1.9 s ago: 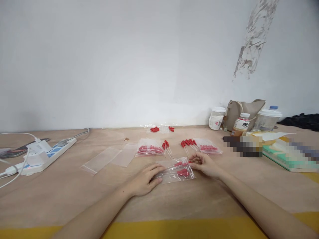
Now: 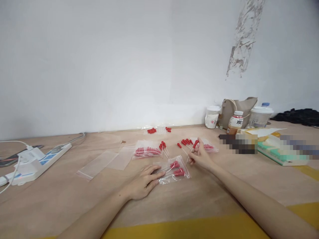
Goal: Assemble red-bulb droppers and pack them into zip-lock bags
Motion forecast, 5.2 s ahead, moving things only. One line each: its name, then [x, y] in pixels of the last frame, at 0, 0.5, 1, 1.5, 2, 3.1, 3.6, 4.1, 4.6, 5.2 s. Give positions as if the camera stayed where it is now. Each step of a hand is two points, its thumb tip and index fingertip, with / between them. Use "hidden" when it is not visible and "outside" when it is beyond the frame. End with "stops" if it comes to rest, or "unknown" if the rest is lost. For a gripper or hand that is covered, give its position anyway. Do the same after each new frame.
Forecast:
clear zip-lock bag: [173, 170] [174, 171] [173, 171] [173, 171] [177, 171] [152, 151] stops
clear zip-lock bag: [121, 159] [121, 159] [121, 159] [121, 159] [121, 159] [117, 157] [173, 180] [172, 172] stops
red-bulb dropper: [192, 150] [189, 158] [179, 165] [174, 167] hidden hidden hidden hidden hidden hidden
red-bulb dropper: [182, 149] [182, 149] [182, 149] [182, 149] [182, 149] [182, 149] [182, 148] [194, 151] [192, 156] [182, 169]
left hand: [158, 181]/[166, 173] [159, 184]/[168, 176] [159, 184]/[167, 174] [159, 184]/[167, 171] [160, 183]/[167, 171] [117, 161]/[119, 163] [160, 185]/[166, 174] [164, 187]/[166, 171] [164, 187]/[166, 171] [163, 183]/[166, 171]
right hand: [188, 154]/[196, 140] [189, 152]/[193, 149] [185, 159]/[184, 158] [183, 160]/[182, 162] [183, 160]/[184, 162] [163, 154]/[164, 153] [183, 150]/[184, 147] [191, 150]/[197, 140] [191, 153]/[195, 147] [190, 170]/[192, 167]

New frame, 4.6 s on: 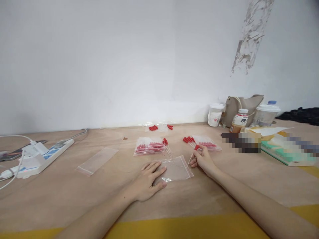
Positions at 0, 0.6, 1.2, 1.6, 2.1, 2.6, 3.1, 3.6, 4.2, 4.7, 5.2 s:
red-bulb dropper: [193, 154] [183, 167] [180, 164] [178, 173] [177, 174] stops
red-bulb dropper: hidden hidden hidden hidden [178, 144] [185, 138] [196, 155] [186, 164] [176, 171] stops
red-bulb dropper: hidden hidden hidden [168, 146] [168, 146] [180, 141] [187, 152] [187, 152] [187, 152] [186, 155] [202, 159]
right hand: [192, 151]/[197, 145] [191, 168]/[193, 164] [186, 166]/[188, 162] [189, 171]/[189, 175] [175, 148]/[176, 148] [181, 143]/[183, 134] [193, 152]/[199, 146] [192, 164]/[193, 161] [188, 162]/[187, 161] [188, 154]/[188, 155] [208, 157]/[209, 158]

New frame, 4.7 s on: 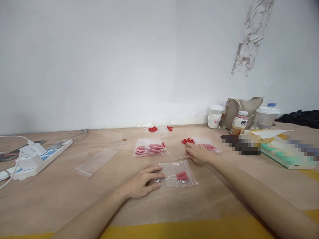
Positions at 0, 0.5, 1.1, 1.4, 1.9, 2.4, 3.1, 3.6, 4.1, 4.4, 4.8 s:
red-bulb dropper: [185, 157] [202, 161] [201, 165] [185, 168] [178, 169] [175, 172] [176, 172] [176, 172] [176, 171] hidden hidden
red-bulb dropper: hidden hidden hidden hidden hidden hidden [170, 149] [189, 146] [197, 154] [192, 156] [189, 160]
red-bulb dropper: [166, 149] [166, 149] [166, 149] [166, 149] [166, 149] [166, 149] [168, 147] [185, 149] stops
right hand: [188, 156]/[188, 157] [207, 159]/[209, 160] [208, 165]/[209, 165] [193, 166]/[192, 168] [185, 168]/[183, 167] [186, 165]/[186, 168] [171, 156]/[171, 154] [184, 148]/[184, 145] [195, 153]/[202, 142] [194, 151]/[199, 148] [192, 157]/[195, 156]

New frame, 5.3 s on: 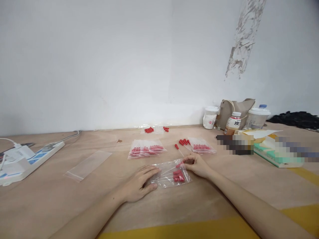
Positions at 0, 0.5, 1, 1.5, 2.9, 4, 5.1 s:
clear zip-lock bag: [170, 173] [170, 174] [171, 173] [171, 173] [170, 173] [162, 150] [162, 148]
clear zip-lock bag: [89, 165] [89, 165] [89, 165] [89, 165] [89, 165] hidden [158, 199]
red-bulb dropper: [180, 151] [180, 151] [186, 152] [189, 155] [170, 167] hidden hidden
right hand: [181, 165]/[181, 163] [184, 150]/[184, 150] [185, 146]/[185, 136] [189, 152]/[194, 147] [177, 164]/[174, 166] [168, 150]/[168, 150] [184, 147]/[185, 139]

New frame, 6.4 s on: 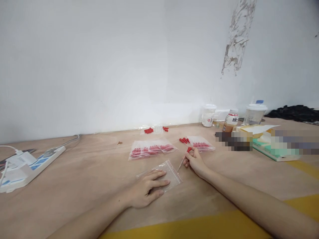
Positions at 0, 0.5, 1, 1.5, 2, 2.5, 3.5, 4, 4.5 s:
red-bulb dropper: [185, 157] [187, 159] [188, 156] [187, 158] [186, 162] [188, 161] [183, 172] [182, 172] [180, 175]
left hand: [162, 193]/[171, 182] [171, 186]/[175, 179] [171, 187]/[177, 177] [171, 187]/[177, 177] [171, 186]/[177, 174] [171, 186]/[177, 176] [176, 171]/[177, 171] [176, 169]/[178, 171] [176, 168]/[175, 171]
right hand: [184, 152]/[188, 149] [186, 153]/[189, 149] [187, 152]/[191, 148] [187, 153]/[190, 150] [187, 155]/[191, 154] [188, 155]/[191, 154] [189, 174]/[186, 177] [184, 172]/[181, 175] [181, 173]/[175, 175]

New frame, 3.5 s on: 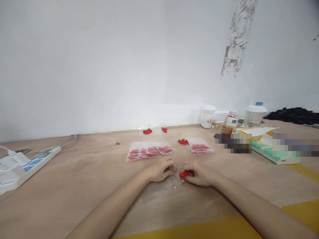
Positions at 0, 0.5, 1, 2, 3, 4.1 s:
clear zip-lock bag: [161, 184] [161, 187] [161, 185] [163, 173] [166, 174] [167, 175]
red-bulb dropper: [181, 175] [180, 175] [178, 178] [192, 149] [175, 171] [168, 176]
left hand: [174, 174]/[175, 173] [174, 172]/[176, 174] [174, 170]/[173, 174] [155, 183]/[162, 175] [157, 185]/[163, 170] [155, 183]/[162, 178]
right hand: [187, 177]/[184, 180] [182, 175]/[179, 178] [179, 176]/[173, 178] [193, 147]/[188, 151] [182, 172]/[182, 168] [182, 145]/[190, 143]

